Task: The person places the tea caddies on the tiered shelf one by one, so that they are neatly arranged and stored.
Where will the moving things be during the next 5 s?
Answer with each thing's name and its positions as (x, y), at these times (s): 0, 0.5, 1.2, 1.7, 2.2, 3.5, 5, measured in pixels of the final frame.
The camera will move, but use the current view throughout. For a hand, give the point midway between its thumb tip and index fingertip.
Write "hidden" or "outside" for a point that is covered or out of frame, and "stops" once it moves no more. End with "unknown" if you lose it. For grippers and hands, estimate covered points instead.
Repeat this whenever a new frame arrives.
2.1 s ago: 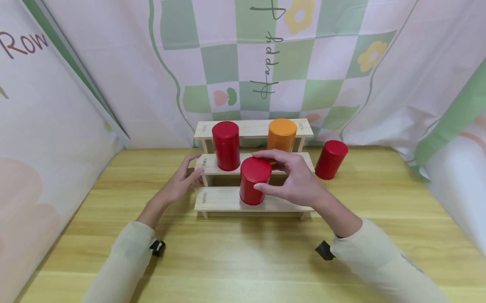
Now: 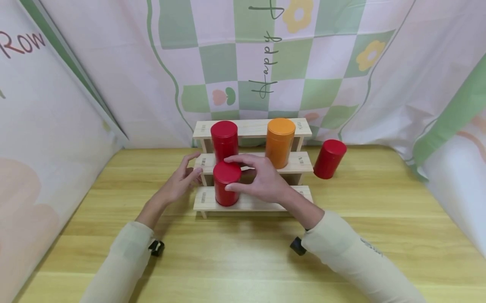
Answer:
right hand: (236, 173) (233, 174) (231, 175) (232, 173) (233, 173) (254, 173) (319, 160)

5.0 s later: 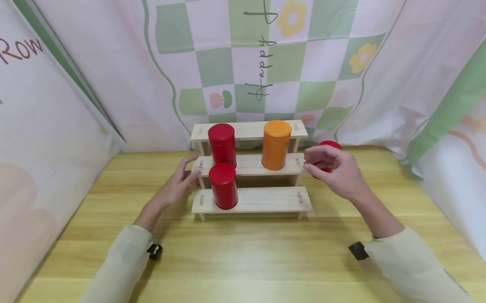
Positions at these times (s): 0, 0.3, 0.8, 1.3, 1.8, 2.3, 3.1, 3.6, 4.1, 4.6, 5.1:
red cylindrical tea caddy: (326, 160) (326, 160) (326, 160) (326, 160) (326, 160) (326, 160) (325, 160) (326, 160) (331, 159) (334, 157) (336, 157)
right hand: (315, 160) (324, 156) (337, 147) (343, 143) (344, 142) (342, 145) (341, 146) (342, 145) (345, 143) (350, 141) (354, 139)

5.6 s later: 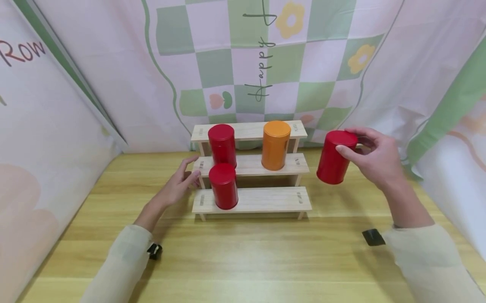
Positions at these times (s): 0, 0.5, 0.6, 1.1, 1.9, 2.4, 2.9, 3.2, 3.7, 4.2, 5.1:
red cylindrical tea caddy: (336, 157) (338, 157) (336, 158) (324, 165) (300, 173) (287, 180) (280, 184) stops
right hand: (353, 139) (354, 137) (353, 137) (340, 145) (316, 159) (301, 166) (293, 170) stops

